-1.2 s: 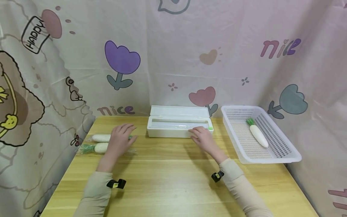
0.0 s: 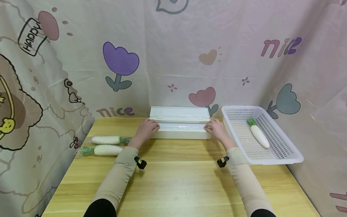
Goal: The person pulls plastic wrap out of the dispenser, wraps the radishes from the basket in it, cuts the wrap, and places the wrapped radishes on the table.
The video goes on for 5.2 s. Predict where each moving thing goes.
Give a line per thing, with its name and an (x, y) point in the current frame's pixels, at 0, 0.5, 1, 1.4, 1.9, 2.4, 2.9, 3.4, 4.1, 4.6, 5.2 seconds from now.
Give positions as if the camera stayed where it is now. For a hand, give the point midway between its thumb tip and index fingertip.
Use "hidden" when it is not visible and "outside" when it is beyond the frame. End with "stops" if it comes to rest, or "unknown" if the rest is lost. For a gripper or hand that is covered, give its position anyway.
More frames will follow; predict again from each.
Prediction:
clear plastic wrap sheet: (182, 126) (181, 125) (180, 124) (181, 122) (181, 120) (181, 117) (181, 114) (182, 110) (182, 105) (183, 106) (183, 124)
left hand: (155, 128) (153, 126) (152, 123) (152, 120) (151, 116) (150, 112) (150, 106) (148, 99) (147, 88) (145, 89) (141, 122)
right hand: (202, 129) (203, 127) (202, 125) (203, 122) (205, 118) (206, 114) (208, 108) (211, 101) (215, 91) (219, 92) (224, 125)

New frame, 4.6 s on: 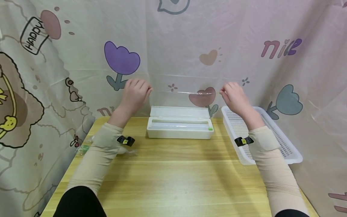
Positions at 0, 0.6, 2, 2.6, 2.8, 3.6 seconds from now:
clear plastic wrap sheet: (183, 106) (184, 123) (180, 154) stops
left hand: (146, 88) (142, 121) (146, 183) (146, 185) (144, 189) (144, 191)
right hand: (220, 92) (224, 124) (206, 180) (205, 182) (205, 185) (220, 171)

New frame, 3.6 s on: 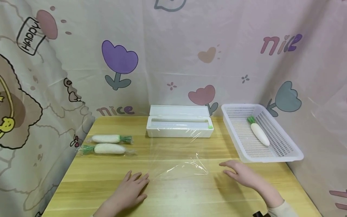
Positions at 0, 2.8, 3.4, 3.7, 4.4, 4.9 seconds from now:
white radish with green top: (259, 133) hidden (252, 127) (252, 118) (246, 114) (224, 126)

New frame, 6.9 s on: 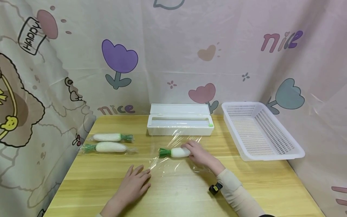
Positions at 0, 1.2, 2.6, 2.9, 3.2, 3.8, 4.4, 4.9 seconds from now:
left hand: (147, 182) (147, 181) (148, 182) (147, 182) (147, 182) (147, 180) (145, 176) (145, 164)
right hand: (182, 153) (182, 160) (187, 160) (186, 160) (187, 159) (204, 170) (205, 171) (204, 158)

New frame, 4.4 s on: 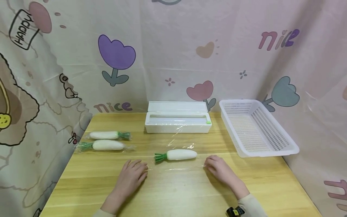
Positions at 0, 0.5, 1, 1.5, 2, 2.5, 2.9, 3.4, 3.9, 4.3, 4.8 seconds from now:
left hand: (144, 173) (143, 162) (143, 151) (144, 149) (145, 153) (143, 149) (145, 149) (151, 147) (163, 153) (168, 158) (167, 150)
right hand: (202, 168) (201, 155) (201, 150) (201, 152) (199, 154) (203, 152) (207, 151) (205, 147) (192, 154) (187, 160) (187, 152)

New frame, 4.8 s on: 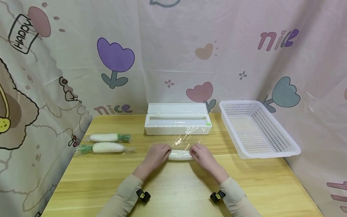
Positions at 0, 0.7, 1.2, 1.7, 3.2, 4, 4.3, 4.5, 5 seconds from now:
white radish with green top: (178, 155) (177, 154) (177, 152) (176, 147) (178, 142) (184, 140) stops
clear plastic wrap sheet: (178, 146) (177, 144) (176, 143) (176, 140) (177, 139) (185, 138) stops
left hand: (167, 152) (167, 151) (168, 153) (167, 147) (170, 136) (192, 123) (201, 123) (203, 124) (205, 125)
right hand: (187, 154) (186, 151) (184, 154) (184, 147) (206, 125) (203, 123) stops

